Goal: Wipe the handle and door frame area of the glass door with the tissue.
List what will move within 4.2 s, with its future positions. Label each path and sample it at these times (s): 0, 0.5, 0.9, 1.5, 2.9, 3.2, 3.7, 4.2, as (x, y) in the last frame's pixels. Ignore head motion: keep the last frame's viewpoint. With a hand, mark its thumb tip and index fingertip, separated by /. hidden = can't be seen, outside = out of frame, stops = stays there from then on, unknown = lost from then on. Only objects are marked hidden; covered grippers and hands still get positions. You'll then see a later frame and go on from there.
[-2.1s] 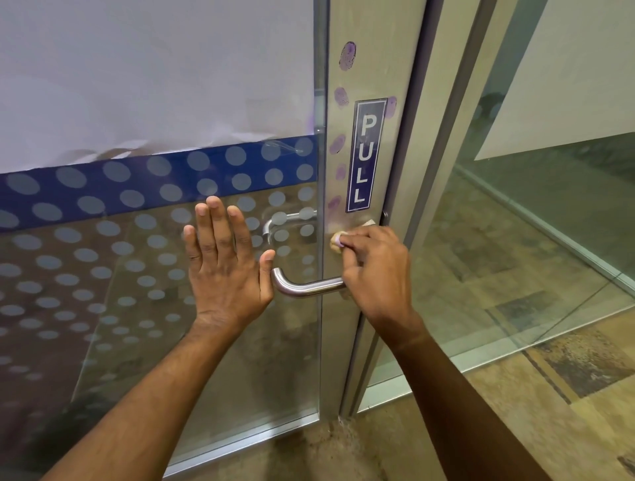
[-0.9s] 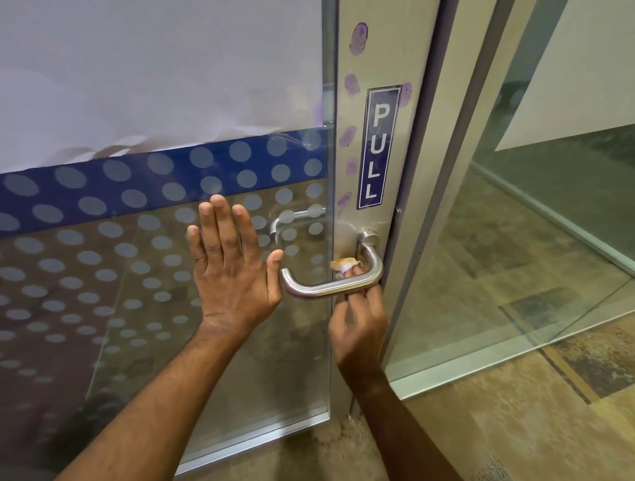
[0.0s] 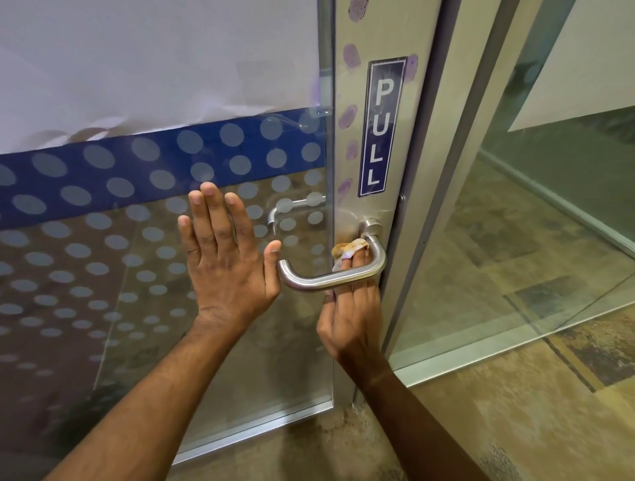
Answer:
crumpled stained white tissue: (347, 250) (347, 255) (383, 246) (381, 227) (334, 241) (350, 263) (387, 254) (387, 234)
right hand: (334, 294)/(341, 265) (342, 291)/(347, 258) (361, 286)/(366, 252) (374, 249)/(388, 226) (320, 289)/(332, 239) (345, 310)/(338, 290) (389, 270)/(391, 243) (382, 254)/(387, 237)

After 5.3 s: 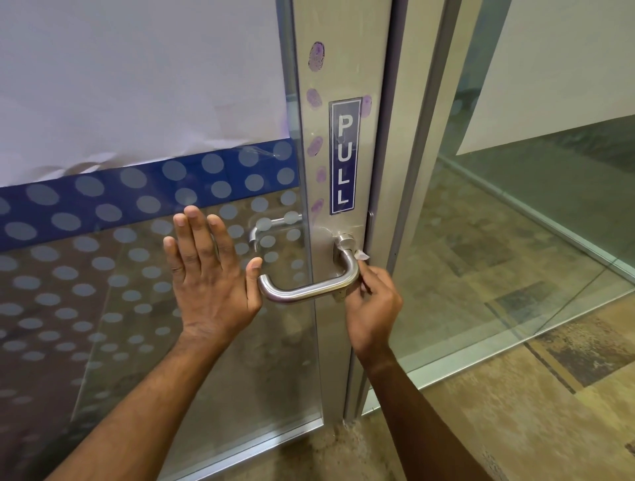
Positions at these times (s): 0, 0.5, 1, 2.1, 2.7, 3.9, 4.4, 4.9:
crumpled stained white tissue: (361, 257) (365, 283) (355, 161) (303, 80) (304, 97) (348, 127) (338, 123) (310, 187)
left hand: (256, 253)/(203, 213) (256, 252)/(205, 212) (253, 251)/(202, 196) (255, 190)/(190, 113) stops
right hand: (356, 277)/(357, 261) (356, 289)/(367, 276) (372, 178)/(369, 151) (328, 78)/(321, 58) (324, 129)/(320, 80) (368, 154)/(359, 111) (363, 151)/(350, 105) (333, 199)/(318, 168)

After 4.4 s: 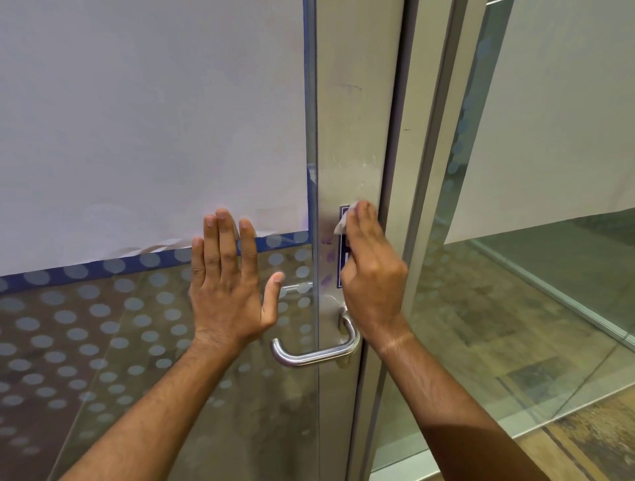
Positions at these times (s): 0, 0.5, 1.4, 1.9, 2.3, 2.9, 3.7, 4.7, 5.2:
crumpled stained white tissue: (345, 219) (321, 266) (337, 294) (345, 241) (324, 236) (345, 268) (334, 294) (332, 253) (373, 284)
right hand: (364, 241)/(355, 207) (339, 278)/(328, 251) (350, 308)/(338, 278) (366, 271)/(353, 233) (354, 252)/(338, 216) (372, 281)/(353, 255) (352, 301)/(344, 283) (346, 262)/(340, 243) (387, 293)/(380, 273)

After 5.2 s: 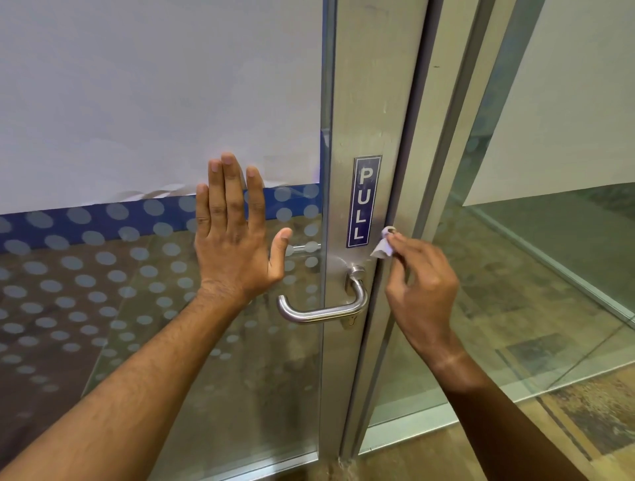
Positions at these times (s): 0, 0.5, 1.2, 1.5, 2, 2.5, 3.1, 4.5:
crumpled stained white tissue: (384, 244) (335, 266) (337, 237) (355, 208) (341, 204) (373, 164) (377, 212) (363, 193)
right hand: (398, 254)/(392, 233) (345, 273)/(340, 262) (346, 253)/(344, 233) (366, 219)/(363, 201) (348, 218)/(346, 196) (378, 186)/(383, 158) (378, 219)/(380, 200) (374, 205)/(372, 176)

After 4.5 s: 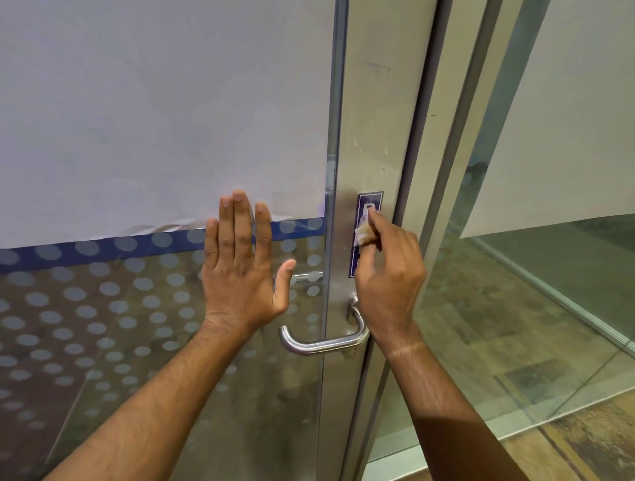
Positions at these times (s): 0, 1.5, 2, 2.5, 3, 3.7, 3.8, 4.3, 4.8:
crumpled stained white tissue: (365, 227) (362, 234) (360, 274) (361, 290) (339, 300) (357, 304) (360, 305) (363, 303) (306, 313)
left hand: (287, 251)/(247, 194) (289, 253)/(248, 195) (289, 251)/(248, 195) (288, 251)/(247, 194) (289, 251)/(249, 195) (290, 252)/(250, 196) (289, 252)/(248, 195) (289, 267)/(254, 211) (242, 350)/(192, 292)
right hand: (376, 239)/(374, 212) (364, 253)/(364, 231) (358, 289)/(357, 274) (364, 292)/(363, 289) (341, 313)/(332, 307) (360, 305)/(359, 293) (356, 305)/(358, 302) (359, 297)/(363, 294) (310, 317)/(310, 296)

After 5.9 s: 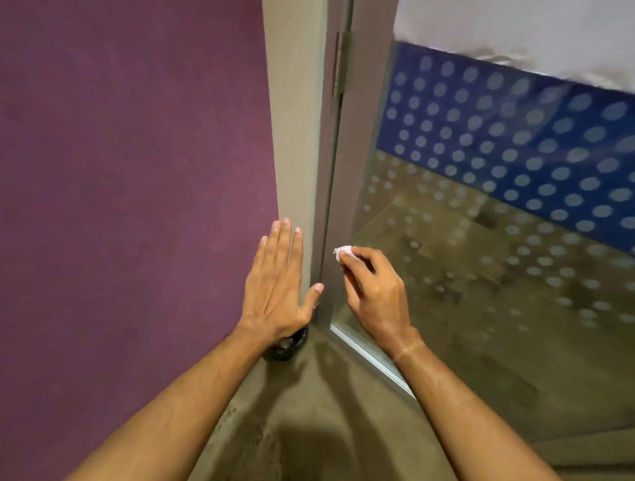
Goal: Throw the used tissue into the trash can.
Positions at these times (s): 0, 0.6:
crumpled stained white tissue: (344, 253) (281, 270)
left hand: (320, 280)/(294, 227) (261, 294)/(241, 266)
right hand: (348, 265)/(342, 249) (283, 273)/(279, 269)

